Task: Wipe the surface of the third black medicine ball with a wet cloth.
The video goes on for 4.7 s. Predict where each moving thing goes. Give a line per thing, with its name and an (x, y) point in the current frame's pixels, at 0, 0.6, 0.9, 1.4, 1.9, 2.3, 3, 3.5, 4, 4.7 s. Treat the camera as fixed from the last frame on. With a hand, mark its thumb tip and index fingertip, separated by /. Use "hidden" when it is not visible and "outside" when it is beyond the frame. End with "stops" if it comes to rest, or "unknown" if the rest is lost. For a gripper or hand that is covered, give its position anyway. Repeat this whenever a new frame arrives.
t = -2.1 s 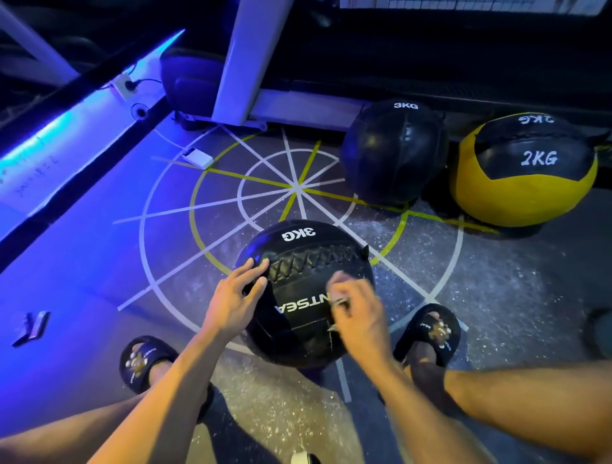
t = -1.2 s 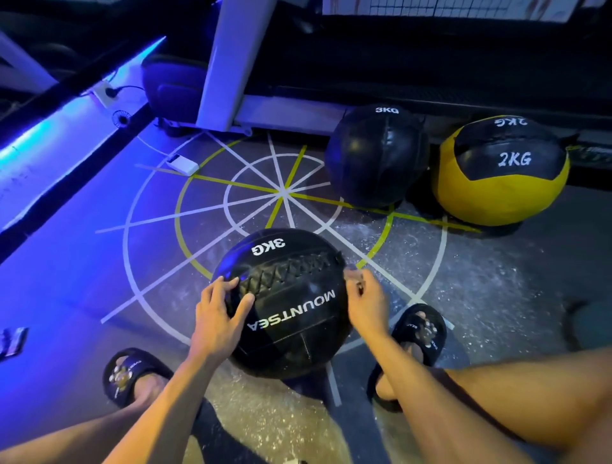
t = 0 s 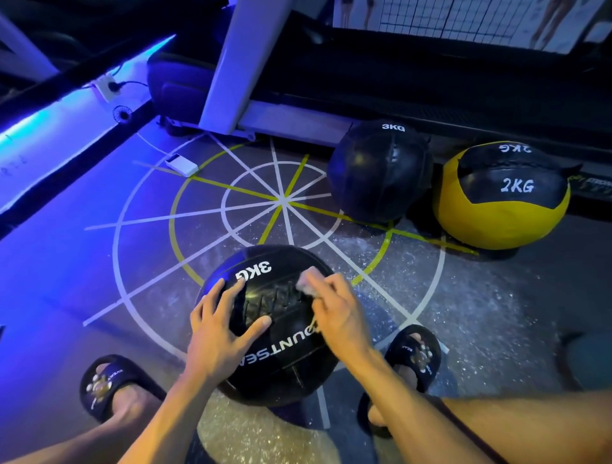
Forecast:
black 3KG Mountsea medicine ball: (272, 325) (267, 329) (269, 329) (275, 333) (276, 335) (274, 329) (279, 321) (284, 322) (286, 322) (284, 327)
small pinkish wet cloth: (309, 283) (327, 308) (294, 252) (303, 271) (292, 256) (339, 278) (326, 290) (302, 295) (344, 287) (318, 313)
left hand: (268, 316)/(242, 278) (244, 332)/(223, 290) (248, 332)/(226, 289) (266, 342)/(247, 296) (272, 344)/(251, 298) (261, 323)/(244, 282) (268, 307)/(249, 270) (283, 307)/(261, 268) (299, 305)/(274, 267) (285, 317)/(274, 271)
right hand: (320, 295)/(309, 282) (331, 300)/(323, 298) (302, 256)/(294, 254) (306, 275)/(295, 276) (299, 261)/(284, 265) (340, 280)/(330, 275) (331, 291)/(332, 296) (309, 300)/(301, 296) (348, 280)/(346, 285) (312, 301)/(318, 304)

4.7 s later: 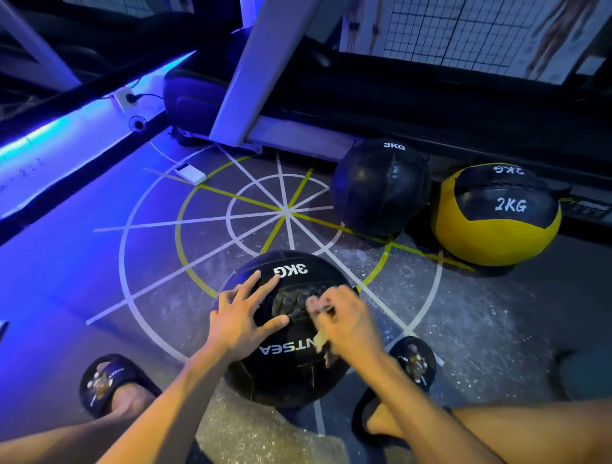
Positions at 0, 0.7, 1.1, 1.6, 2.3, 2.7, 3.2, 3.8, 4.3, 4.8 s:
black 3KG Mountsea medicine ball: (286, 328) (286, 327) (290, 327) (294, 326) (301, 321) (303, 321) stops
small pinkish wet cloth: (318, 316) (320, 298) (320, 305) (311, 324) (304, 334) (301, 332) (291, 300) (313, 253) (293, 289) (392, 302)
left hand: (287, 318)/(278, 275) (282, 317)/(268, 278) (290, 314)/(274, 274) (277, 314)/(274, 277) (268, 303)/(279, 273) (268, 299)/(282, 273) (275, 313)/(280, 275) (273, 310)/(257, 269) (260, 322)/(254, 273) (294, 308)/(287, 266)
right hand: (313, 304)/(318, 307) (329, 302)/(316, 299) (330, 306)/(317, 301) (315, 323)/(306, 318) (290, 355)/(278, 353) (288, 349)/(279, 347) (286, 311)/(275, 317) (321, 259)/(306, 249) (306, 313)/(285, 310) (401, 295)/(396, 307)

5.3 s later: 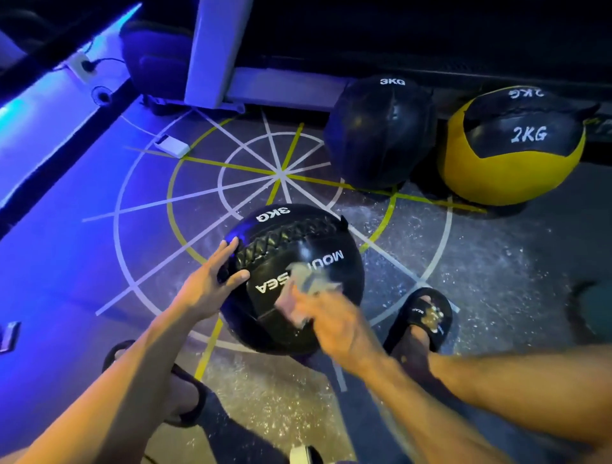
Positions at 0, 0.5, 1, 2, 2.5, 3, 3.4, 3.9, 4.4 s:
black 3KG Mountsea medicine ball: (291, 279) (292, 271) (293, 269) (292, 270) (290, 274) (282, 283) (288, 269) (284, 252) (251, 258)
small pinkish wet cloth: (304, 290) (310, 264) (328, 252) (294, 279) (277, 300) (453, 144) (377, 231) (320, 218) (289, 218)
left hand: (246, 273)/(236, 238) (253, 261)/(236, 231) (260, 253)/(241, 226) (260, 257)/(241, 229) (255, 263)/(236, 235) (236, 273)/(219, 243) (273, 235)/(265, 208) (252, 228)/(247, 205) (202, 250)/(200, 228)
right hand: (318, 308)/(301, 304) (313, 286)/(295, 273) (334, 267)/(318, 263) (293, 305)/(275, 309) (288, 316)/(269, 324) (459, 113)/(461, 124) (387, 214)/(383, 220) (317, 235)/(312, 212) (281, 245)/(277, 220)

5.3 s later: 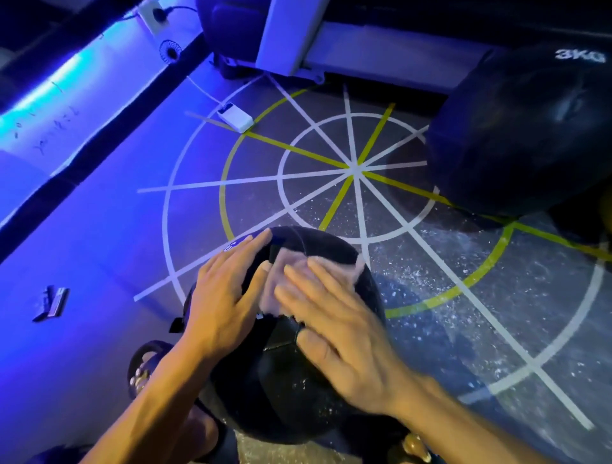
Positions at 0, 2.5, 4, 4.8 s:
black 3KG Mountsea medicine ball: (284, 335) (284, 317) (297, 273) (306, 280)
small pinkish wet cloth: (306, 279) (382, 272) (336, 304) (371, 211)
left hand: (267, 262)/(269, 232) (210, 289)/(203, 261) (257, 251)/(237, 231) (272, 278)/(247, 243)
right hand: (303, 319)/(285, 278) (388, 252)/(364, 240) (329, 351)/(323, 302) (375, 222)/(367, 197)

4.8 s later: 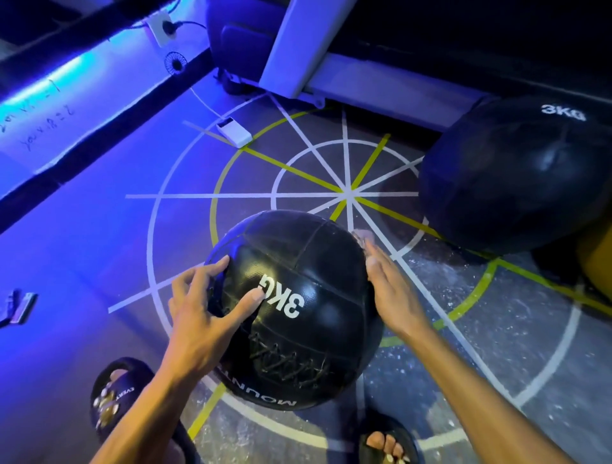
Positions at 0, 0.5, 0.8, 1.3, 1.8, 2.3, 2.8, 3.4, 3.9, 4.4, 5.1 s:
black 3KG Mountsea medicine ball: (295, 309) (302, 309) (302, 311) (306, 312) (297, 316) (298, 320) (301, 316) (294, 312) (306, 312) (310, 317) (313, 316)
small pinkish wet cloth: (364, 242) (314, 247) (321, 231) (306, 224) (315, 217) (289, 224) (296, 217) (361, 214) (350, 230) (308, 281) (352, 197)
left hand: (260, 306)/(237, 266) (275, 307)/(249, 264) (282, 311)/(256, 264) (292, 312)/(269, 262) (307, 317)/(279, 262) (322, 314)/(293, 260) (338, 317)/(309, 261) (288, 298)/(290, 240) (308, 293)/(301, 251) (264, 260)/(273, 233) (281, 276)/(289, 244)
right hand: (368, 254)/(361, 228) (308, 268)/(283, 246) (327, 244)/(301, 225) (322, 230)/(294, 214) (334, 229)/(305, 213) (306, 226)/(276, 226) (319, 218)/(286, 219) (371, 219)/(355, 199) (360, 247)/(338, 228) (335, 287)/(305, 276) (358, 209)/(351, 165)

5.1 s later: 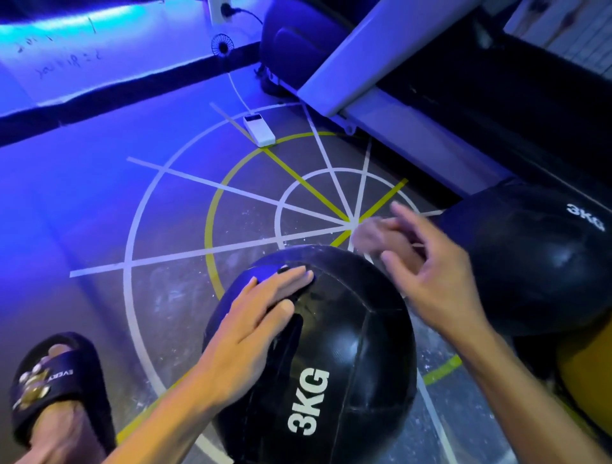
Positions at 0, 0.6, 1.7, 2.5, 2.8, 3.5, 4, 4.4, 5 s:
black 3KG Mountsea medicine ball: (310, 359) (314, 360) (328, 369) (314, 315) (302, 299) (306, 308) (306, 313) (312, 315) (317, 317)
small pinkish wet cloth: (381, 241) (360, 250) (383, 285) (424, 276) (402, 276) (359, 259) (363, 248) (383, 243) (360, 225)
left hand: (286, 305)/(304, 271) (305, 317)/(321, 284) (367, 284)/(340, 263) (334, 276)/(319, 284) (303, 274)/(298, 283) (313, 293)/(311, 306) (317, 302)/(311, 316) (328, 308)/(320, 322) (333, 312)/(322, 327)
right hand: (383, 256)/(389, 209) (364, 250)/(351, 251) (387, 282)/(381, 270) (437, 290)/(445, 265) (409, 294)/(417, 262) (384, 281)/(363, 250) (392, 271)/(371, 238) (398, 268)/(373, 239) (387, 243)/(356, 223)

